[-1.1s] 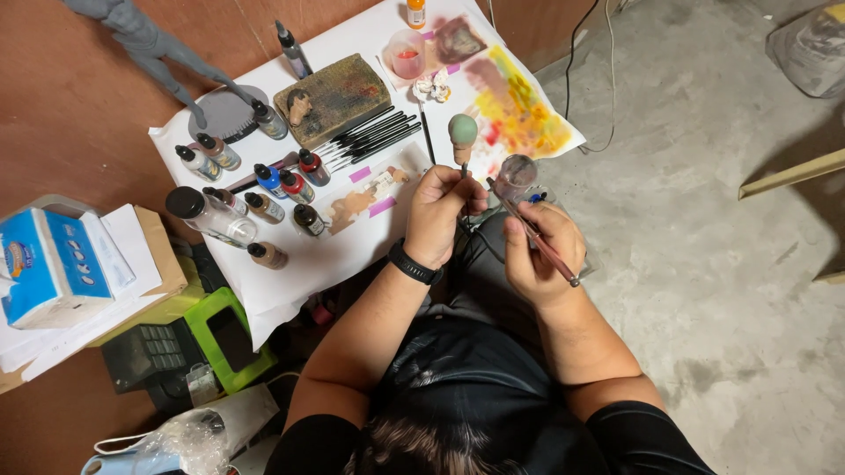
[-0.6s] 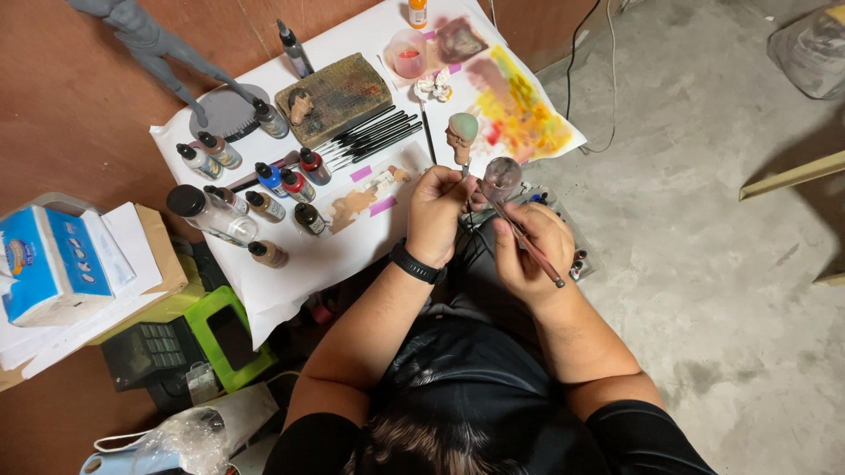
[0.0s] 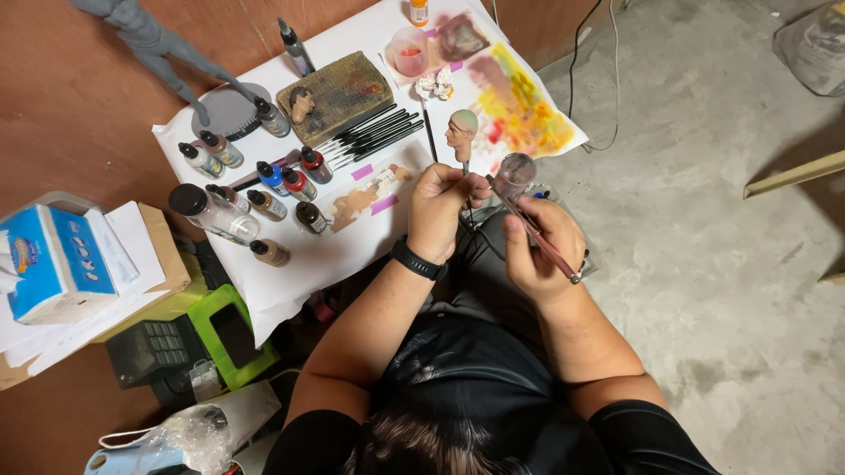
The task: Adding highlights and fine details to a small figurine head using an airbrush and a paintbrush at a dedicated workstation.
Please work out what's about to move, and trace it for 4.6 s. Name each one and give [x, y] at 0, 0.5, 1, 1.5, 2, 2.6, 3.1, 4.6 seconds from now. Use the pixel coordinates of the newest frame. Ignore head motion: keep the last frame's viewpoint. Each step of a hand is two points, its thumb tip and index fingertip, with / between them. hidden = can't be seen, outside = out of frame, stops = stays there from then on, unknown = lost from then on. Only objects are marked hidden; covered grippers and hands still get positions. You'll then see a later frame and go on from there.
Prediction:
figurine head on a stick: [461, 133] [462, 134] [464, 138] [469, 141] [469, 142] [472, 147] [474, 147] [465, 141]
red airbrush with clear paint cup: [526, 219] [534, 217] [532, 215] [530, 214] [533, 215] [540, 220] [535, 218] [546, 217]
left hand: [474, 173]/[461, 175] [478, 175]/[465, 179] [480, 186]/[469, 189] [483, 188]/[468, 189] [482, 187]/[469, 190] [481, 184]/[467, 186] stops
right hand: [513, 213]/[524, 201] [521, 207]/[532, 196] [515, 204]/[527, 195] [514, 203]/[525, 197] [515, 206]/[528, 196] [524, 208]/[536, 200] [519, 208]/[532, 201] [536, 205]/[547, 194]

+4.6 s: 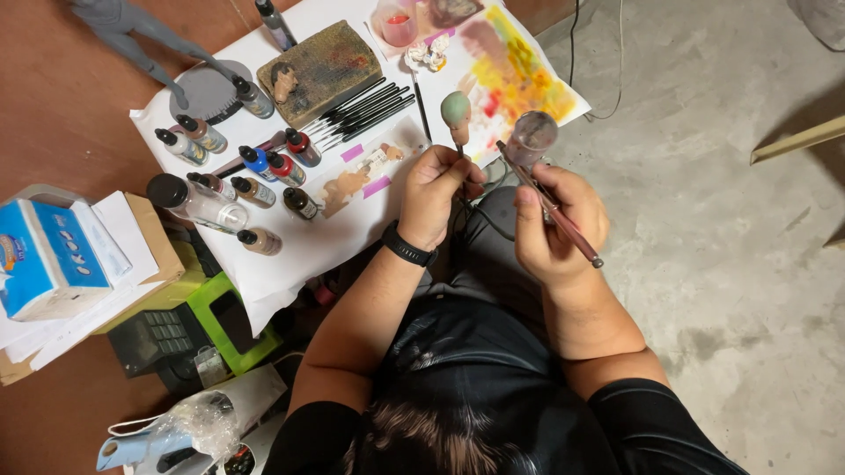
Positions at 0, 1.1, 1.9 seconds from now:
red airbrush with clear paint cup: [543, 195] [521, 192] [528, 194]
right hand: [532, 183]/[543, 171] [505, 184]/[517, 174] [512, 185]/[523, 171]

